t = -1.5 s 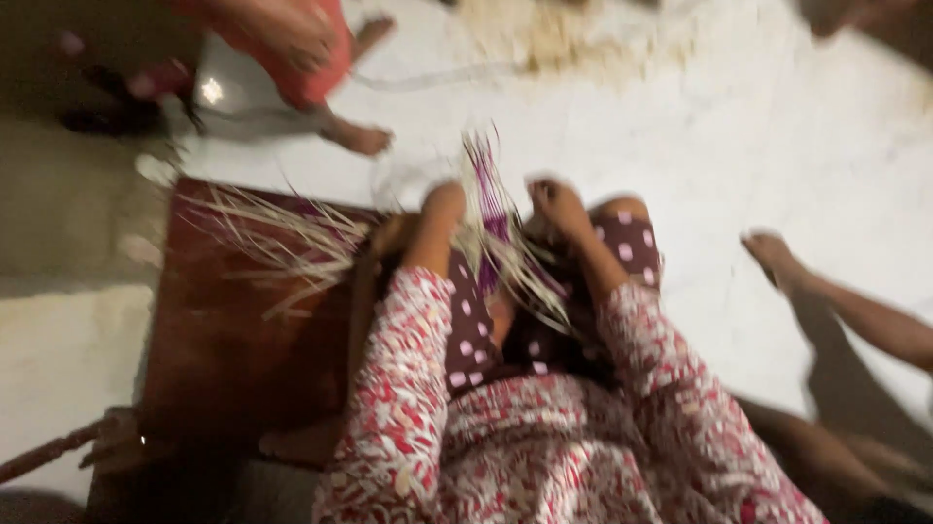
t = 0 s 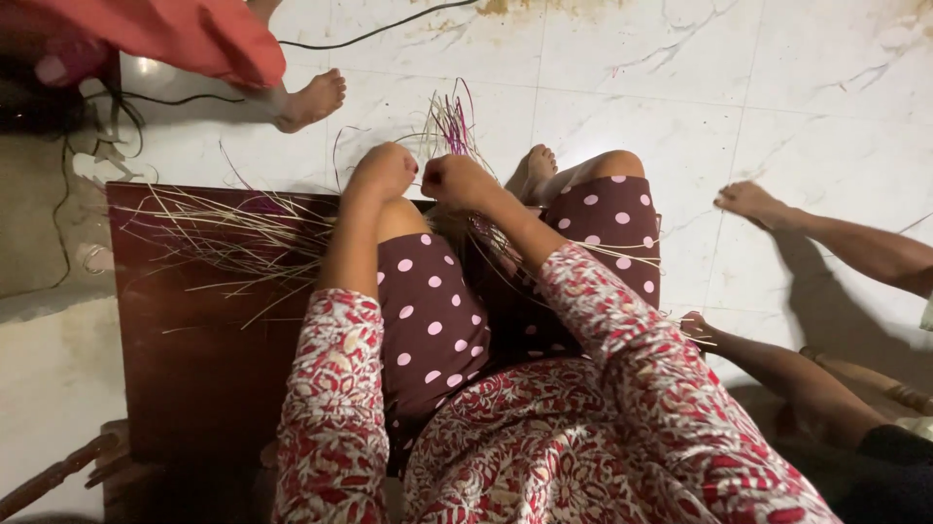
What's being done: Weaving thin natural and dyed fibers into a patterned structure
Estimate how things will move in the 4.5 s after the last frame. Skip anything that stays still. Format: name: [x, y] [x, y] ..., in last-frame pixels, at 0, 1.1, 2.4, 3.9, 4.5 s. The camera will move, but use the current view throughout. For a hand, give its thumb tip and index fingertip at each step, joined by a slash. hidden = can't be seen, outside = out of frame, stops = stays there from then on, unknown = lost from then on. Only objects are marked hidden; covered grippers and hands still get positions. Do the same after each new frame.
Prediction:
left hand: [413, 175]/[416, 178] [438, 205]/[439, 199] [436, 195]/[432, 190] stops
right hand: [419, 189]/[422, 184] [439, 218]/[448, 211] [437, 216]/[449, 211] [431, 212]/[442, 209] [438, 206]/[447, 192]

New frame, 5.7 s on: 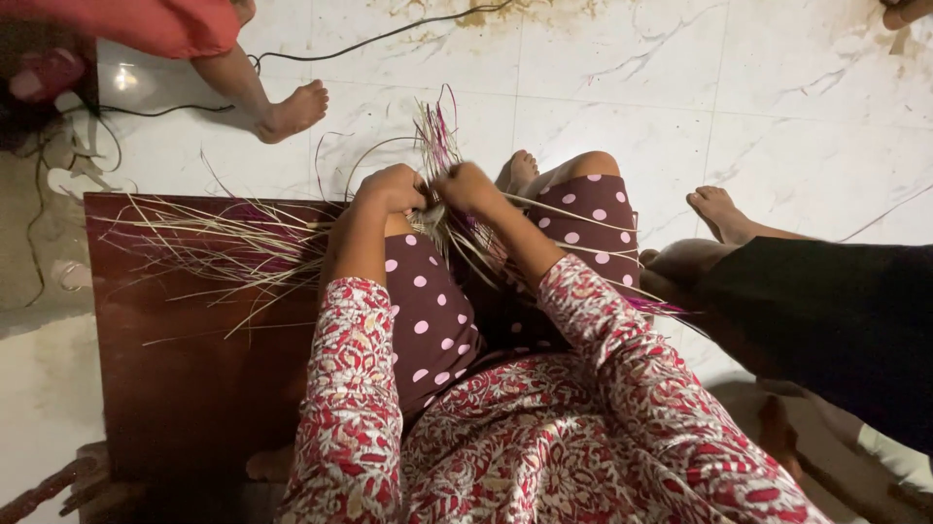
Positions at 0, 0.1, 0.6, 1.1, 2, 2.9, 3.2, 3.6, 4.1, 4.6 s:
right hand: [428, 195]/[436, 205] [417, 175]/[425, 184] [423, 196]/[436, 194] [427, 214]/[438, 211] [416, 221]/[429, 218] [426, 206]/[439, 205] [423, 214]/[438, 213] [428, 192]/[435, 198] [426, 217]/[440, 218] [442, 207]/[446, 199]

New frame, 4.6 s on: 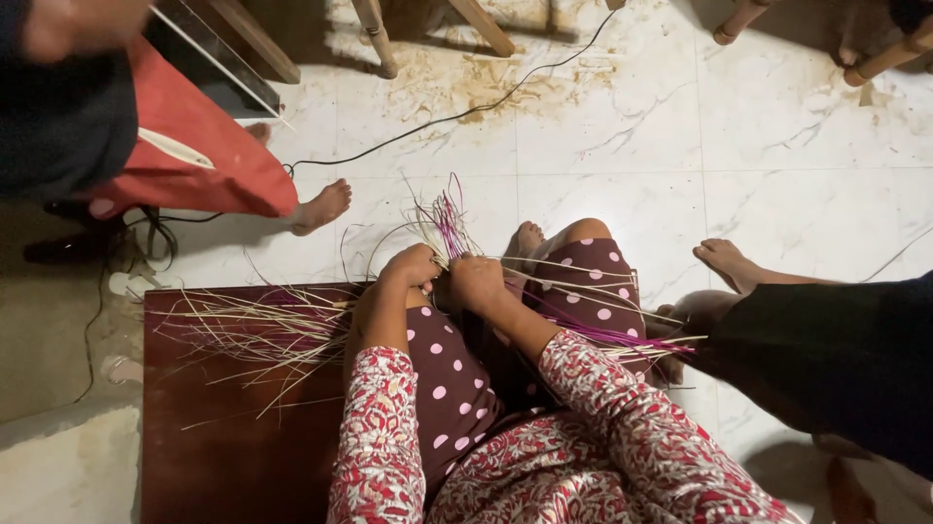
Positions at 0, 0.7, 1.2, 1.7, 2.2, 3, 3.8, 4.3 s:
left hand: [438, 275]/[434, 280] [439, 276]/[438, 277] [441, 274]/[440, 275] [441, 271]/[438, 278] [437, 270]/[440, 267] [439, 269]/[440, 271] [442, 272]/[447, 264] [439, 270]/[445, 278]
right hand: [454, 278]/[457, 271] [461, 272]/[460, 271] [464, 270]/[462, 268] [460, 272]/[460, 271] [440, 267]/[452, 264] [440, 292]/[452, 289] [450, 263]/[461, 261] [448, 279]/[457, 274]

